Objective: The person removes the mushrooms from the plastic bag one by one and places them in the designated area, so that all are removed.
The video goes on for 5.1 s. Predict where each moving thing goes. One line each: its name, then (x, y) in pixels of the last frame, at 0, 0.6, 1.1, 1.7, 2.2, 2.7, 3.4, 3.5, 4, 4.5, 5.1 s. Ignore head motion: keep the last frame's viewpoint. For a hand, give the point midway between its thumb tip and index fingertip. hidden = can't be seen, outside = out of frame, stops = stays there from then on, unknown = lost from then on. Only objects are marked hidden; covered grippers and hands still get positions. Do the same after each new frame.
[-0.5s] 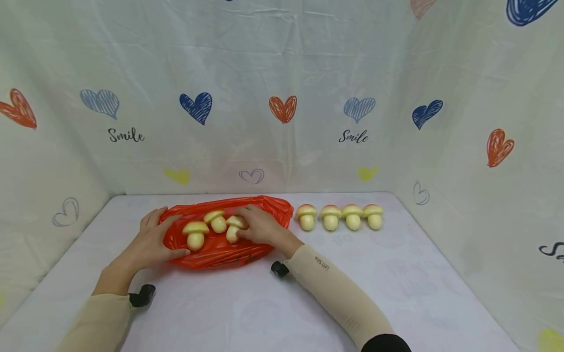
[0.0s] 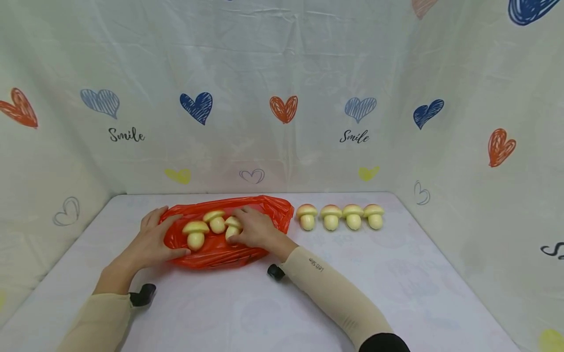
pale yellow toy mushroom: (233, 229) (234, 228) (236, 225) (237, 220) (252, 222) (281, 228) (319, 231) (324, 231) (347, 229) (341, 231) (331, 234)
right hand: (224, 228) (225, 229) (227, 227) (231, 221) (247, 225) (276, 232) (315, 234) (320, 234) (344, 233) (339, 235) (327, 237)

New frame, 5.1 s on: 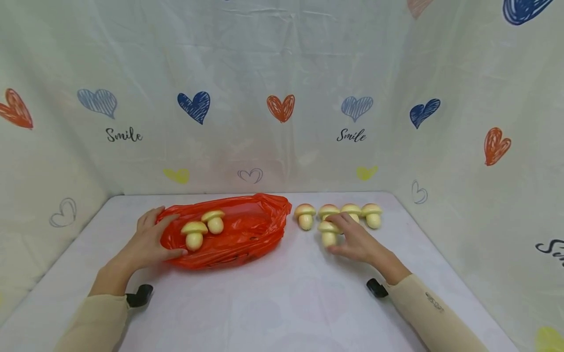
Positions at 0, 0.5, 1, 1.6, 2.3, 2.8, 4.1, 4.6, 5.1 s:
right hand: (325, 236) (320, 238) (320, 237) (320, 236) (322, 222) (301, 214) (218, 218) (205, 226) (204, 226)

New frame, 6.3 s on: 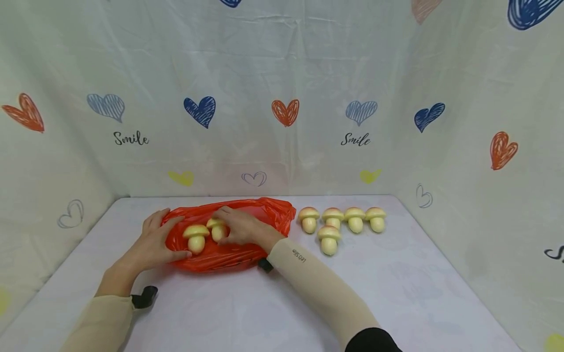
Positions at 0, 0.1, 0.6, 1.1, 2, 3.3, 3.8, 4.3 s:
pale yellow toy mushroom: (217, 229) (217, 230) (218, 231) (218, 231) (218, 232) (237, 228) (258, 228) (283, 231)
right hand: (209, 233) (209, 233) (210, 235) (210, 236) (208, 234) (229, 232) (251, 233) (279, 236)

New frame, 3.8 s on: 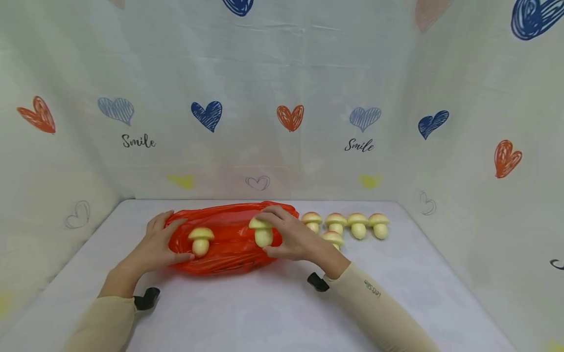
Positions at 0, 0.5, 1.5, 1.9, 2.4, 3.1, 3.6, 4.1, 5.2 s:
pale yellow toy mushroom: (262, 231) (287, 234) (338, 232) (352, 233) (358, 238) (357, 243) stops
right hand: (255, 236) (283, 239) (335, 238) (351, 239) (356, 243) (356, 247) (354, 248) (354, 248) (323, 230)

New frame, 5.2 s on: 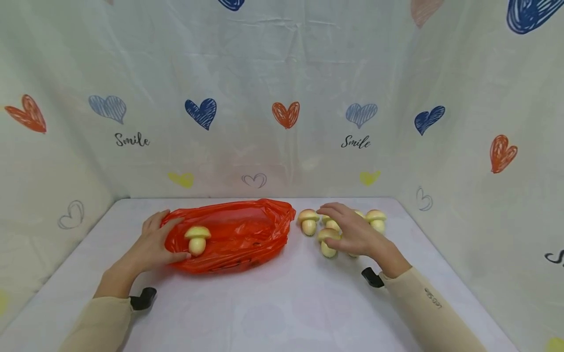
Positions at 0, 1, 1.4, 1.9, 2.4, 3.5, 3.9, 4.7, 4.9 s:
right hand: (320, 228) (266, 225) (244, 225) (222, 227) (203, 228) (184, 240) stops

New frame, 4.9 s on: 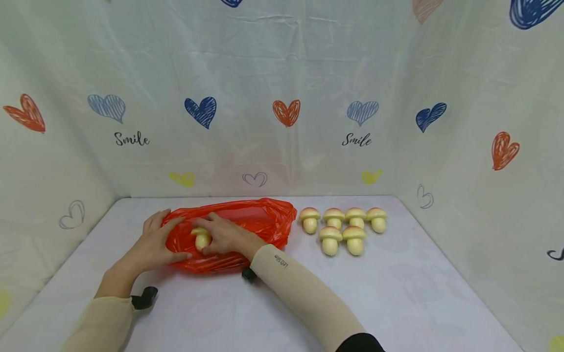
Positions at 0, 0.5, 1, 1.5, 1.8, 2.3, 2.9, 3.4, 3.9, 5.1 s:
pale yellow toy mushroom: (202, 239) (202, 239) (203, 233) (211, 232) (221, 231) (248, 233) (282, 231) (319, 221) (348, 224) (376, 230)
right hand: (189, 240) (190, 240) (191, 238) (201, 235) (211, 236) (241, 238) (277, 235) (315, 227) (346, 228) (375, 234)

